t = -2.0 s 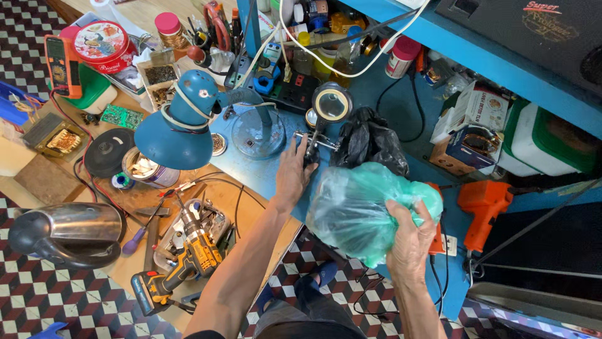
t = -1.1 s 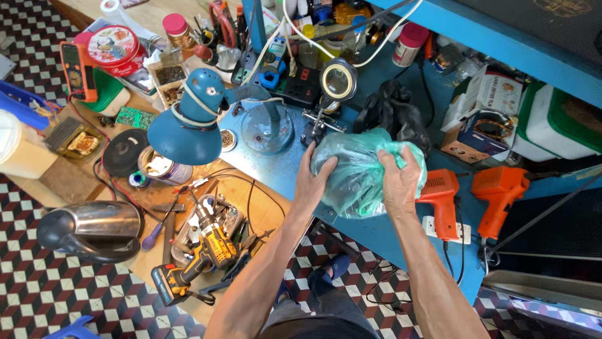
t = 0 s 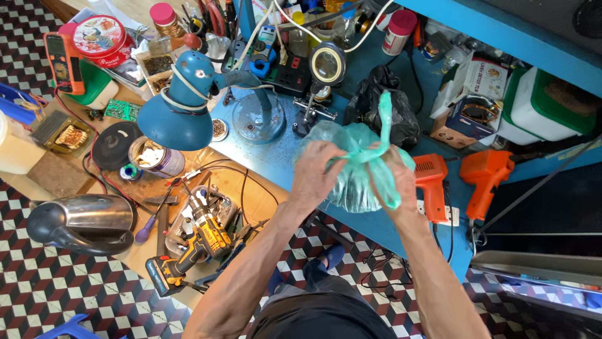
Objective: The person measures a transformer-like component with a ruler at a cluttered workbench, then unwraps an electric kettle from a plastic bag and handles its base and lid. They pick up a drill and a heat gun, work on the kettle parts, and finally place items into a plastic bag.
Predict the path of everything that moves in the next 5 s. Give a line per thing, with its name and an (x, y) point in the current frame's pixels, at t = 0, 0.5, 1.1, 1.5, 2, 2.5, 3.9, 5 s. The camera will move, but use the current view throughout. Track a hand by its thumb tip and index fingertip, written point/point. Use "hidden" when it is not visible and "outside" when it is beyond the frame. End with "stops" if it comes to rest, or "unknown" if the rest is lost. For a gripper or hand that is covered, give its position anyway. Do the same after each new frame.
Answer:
green translucent plastic bag: (356, 169) (355, 169) (375, 165) (365, 178) (362, 176) (346, 174) (354, 174) (354, 174)
black plastic bag: hidden hidden (337, 154) (338, 176) (340, 196) (350, 226) (332, 201) (359, 218)
left hand: (340, 163)/(338, 157) (341, 161)/(341, 133) (317, 132)/(322, 131) (301, 147)/(290, 133) (316, 171)/(307, 155) (337, 239)/(341, 225) (313, 178)/(326, 168) (339, 252)/(360, 234)
right hand: (378, 166)/(377, 155) (393, 158)/(393, 137) (366, 184)/(363, 176) (381, 185)/(399, 162) (363, 227)/(364, 214) (356, 180)/(351, 165) (358, 206)/(356, 198) (347, 231)/(349, 206)

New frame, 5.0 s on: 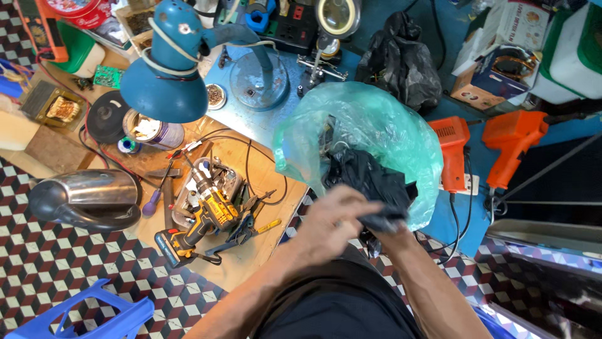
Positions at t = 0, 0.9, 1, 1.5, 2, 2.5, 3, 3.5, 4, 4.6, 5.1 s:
green translucent plastic bag: (357, 137) (357, 137) (370, 135) (369, 135) (368, 135) (364, 136) (365, 139) (372, 141) (375, 133) (384, 136) (385, 139)
black plastic bag: (372, 186) (378, 178) (387, 181) (381, 183) (380, 188) (377, 192) (382, 191) (455, 178) (491, 140) (513, 184) (375, 205)
left hand: (350, 223)/(372, 204) (402, 230)/(413, 223) (387, 196)/(397, 186) (350, 179)/(359, 160) (341, 194)/(348, 171) (345, 221)/(342, 211) (337, 185)/(339, 167) (379, 166)/(382, 155) (353, 147)/(369, 108) (365, 83)/(366, 84) (365, 126)/(383, 108)
right hand: (357, 199)/(358, 173) (394, 188)/(396, 176) (393, 190)/(396, 171) (401, 192)/(400, 172) (393, 206)/(399, 194) (391, 216)/(396, 199) (413, 221)/(416, 204) (470, 176)/(489, 165) (510, 139)/(535, 131) (567, 188)/(528, 180) (384, 197)/(380, 189)

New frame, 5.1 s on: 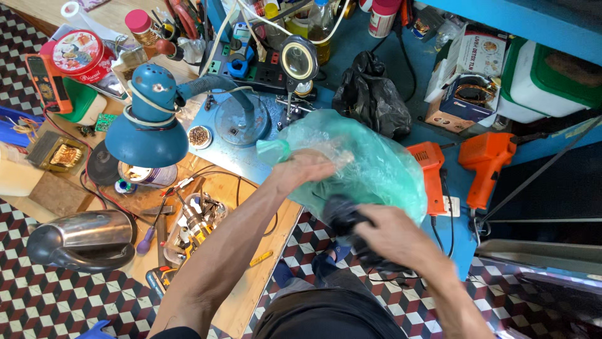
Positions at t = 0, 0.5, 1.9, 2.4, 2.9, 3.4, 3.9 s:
green translucent plastic bag: (362, 165) (356, 166) (345, 174) (342, 174) (350, 169) (327, 171) (331, 170)
black plastic bag: (357, 231) (394, 193) (419, 203) (407, 193) (373, 205) (365, 185) (368, 173)
left hand: (347, 153)/(361, 135) (321, 112)/(349, 106) (369, 215)/(363, 191) (364, 215)/(356, 187) (335, 181)/(337, 151) (271, 197)/(282, 140) (305, 179)/(284, 143)
right hand: (368, 221)/(365, 214) (407, 170)/(418, 156) (444, 188)/(431, 180) (428, 178)/(417, 170) (382, 188)/(383, 176) (374, 163)/(384, 141) (370, 147)/(384, 133)

